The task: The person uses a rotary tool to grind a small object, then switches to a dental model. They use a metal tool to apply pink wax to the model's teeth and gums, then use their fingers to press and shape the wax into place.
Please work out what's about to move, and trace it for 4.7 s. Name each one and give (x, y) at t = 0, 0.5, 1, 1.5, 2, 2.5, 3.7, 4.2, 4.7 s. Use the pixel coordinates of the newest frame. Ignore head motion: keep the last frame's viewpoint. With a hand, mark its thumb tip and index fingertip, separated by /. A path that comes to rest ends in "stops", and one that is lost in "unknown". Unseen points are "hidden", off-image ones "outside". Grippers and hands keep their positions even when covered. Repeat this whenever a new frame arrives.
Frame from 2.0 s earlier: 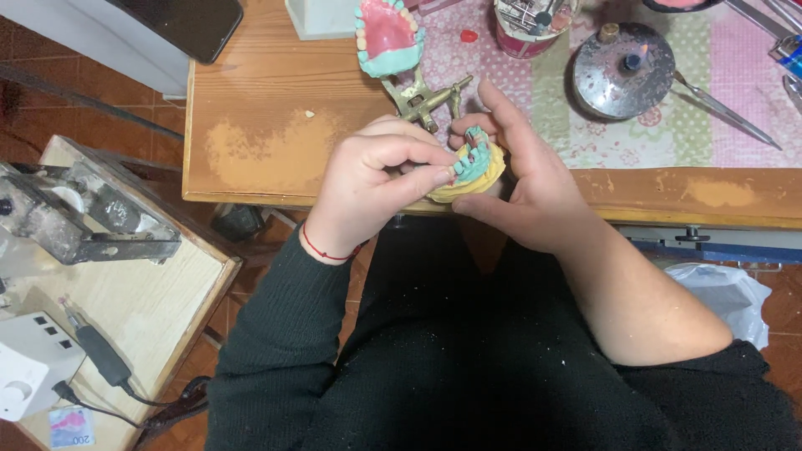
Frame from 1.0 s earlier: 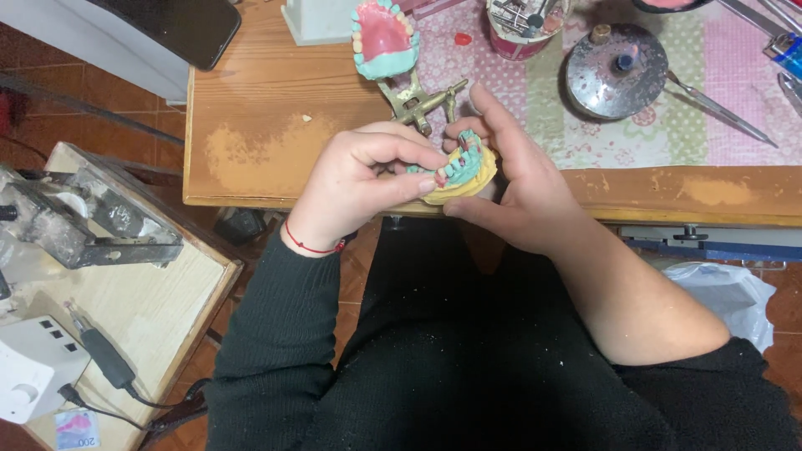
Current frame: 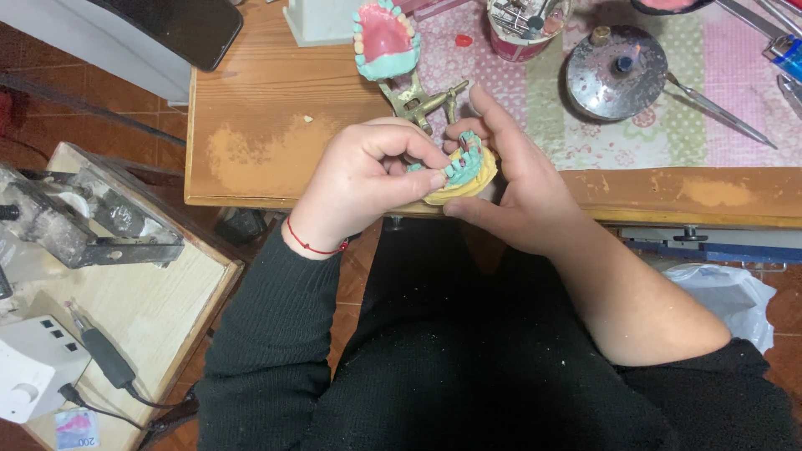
small white artificial tooth: (307, 118) (307, 118) (307, 118) (293, 120) hidden hidden hidden (437, 176) (440, 176)
left hand: (437, 179)/(441, 168) (429, 182)/(439, 162) (435, 183)/(440, 165) (289, 115)/(287, 107) (304, 120)/(296, 111) (377, 150)/(376, 141) (414, 171)/(423, 151) (429, 179)/(435, 166) (431, 178)/(438, 166)

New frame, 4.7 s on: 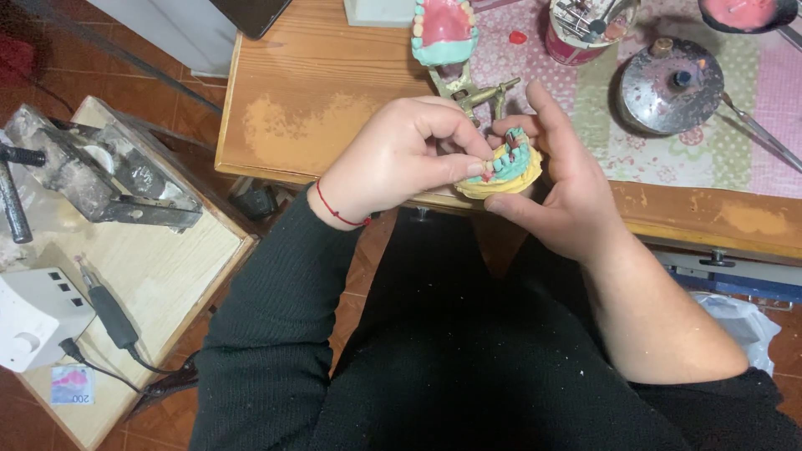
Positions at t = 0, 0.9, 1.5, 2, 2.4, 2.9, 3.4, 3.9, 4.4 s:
dental model on brass articulator: (505, 164) (504, 164) (503, 164) (504, 164) (506, 165) (505, 165) (507, 164) (490, 157) (491, 132)
left hand: (476, 168)/(485, 156) (473, 165)/(484, 155) (474, 169)/(484, 161) (473, 173)/(488, 159) (478, 177)/(486, 162) (482, 180)/(489, 159) (482, 177)/(488, 157) (417, 37)/outside (455, 78)/(475, 36)

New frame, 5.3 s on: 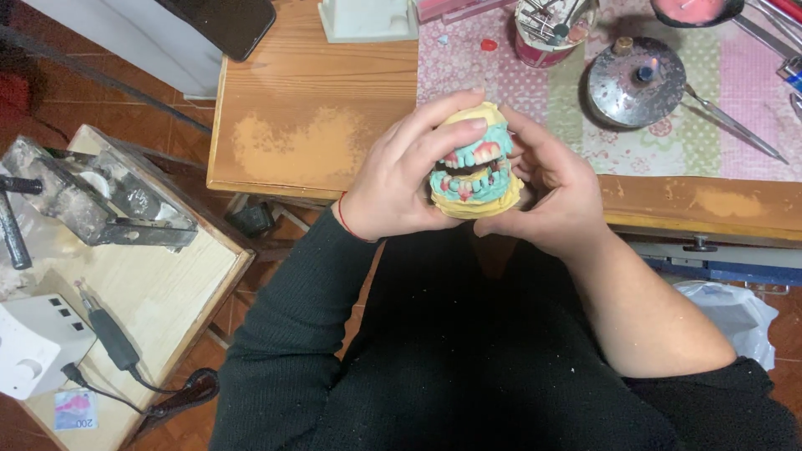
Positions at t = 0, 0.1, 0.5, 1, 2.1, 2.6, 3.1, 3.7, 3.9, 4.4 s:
dental model on brass articulator: (474, 163) (476, 167) (476, 169) (476, 169) (512, 175) (227, 141) (123, 272) (416, 165) (523, 127) (575, 90)
metal wax knife: (736, 127) (736, 127) (736, 127) (736, 127) (736, 127) (736, 127) (736, 127) (740, 116) (742, 121) (750, 114)
left hand: (482, 203)/(479, 126) (482, 203)/(482, 131) (481, 204)/(487, 143) (486, 204)/(487, 143) (472, 219)/(507, 125) (289, 208)/(151, 135) (209, 316)/(3, 291) (427, 228)/(371, 142) (514, 191)/(494, 97) (553, 156)/(563, 65)
right hand: (478, 232)/(503, 110) (482, 232)/(501, 116) (486, 230)/(501, 128) (489, 228)/(501, 131) (521, 235)/(522, 111) (444, 227)/(474, 138) (264, 241)/(235, 179) (720, 119)/(736, 119) (749, 138)/(761, 141) (770, 119)/(791, 95)

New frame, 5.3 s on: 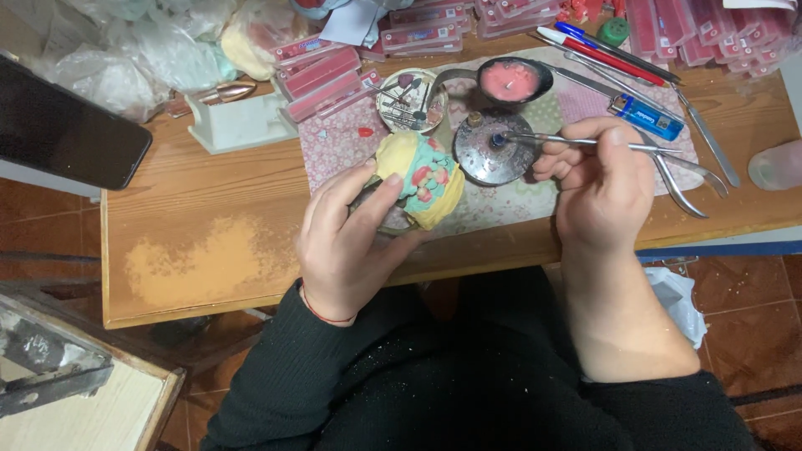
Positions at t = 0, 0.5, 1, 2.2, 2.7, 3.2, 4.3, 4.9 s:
metal wax knife: (594, 143) (598, 105) (596, 100) (588, 111) (578, 129) (577, 130) (554, 183) (543, 205)
right hand: (617, 130)/(579, 130) (612, 96)/(590, 100) (616, 91)/(590, 96) (628, 97)/(589, 105) (611, 116)/(580, 122) (612, 116)/(582, 121) (574, 176)/(544, 179) (553, 209)/(535, 195)

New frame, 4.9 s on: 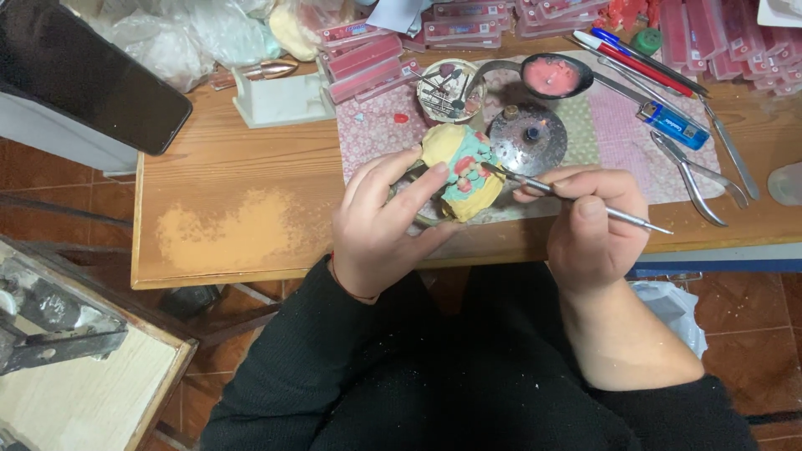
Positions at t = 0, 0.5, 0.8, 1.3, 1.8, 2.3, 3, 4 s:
dental model on brass articulator: (460, 170) (454, 172) (442, 167) (411, 195) (384, 197) (378, 210) (359, 191) (359, 191)
metal wax knife: (576, 199) (560, 213) (548, 216) (787, 155) (768, 174) (669, 157) (671, 143) (670, 189)
left hand: (451, 224)/(441, 167) (454, 223)/(433, 167) (447, 231)/(419, 170) (404, 293)/(385, 234) (373, 305)/(344, 234) (372, 318)/(334, 247) (392, 383)/(361, 344) (244, 312)/(224, 330)
right hand: (590, 201)/(570, 189) (565, 211)/(553, 196) (538, 211)/(529, 198) (758, 130)/(714, 111) (778, 160)/(716, 138) (686, 136)/(643, 123) (671, 136)/(640, 131) (668, 207)/(670, 162)

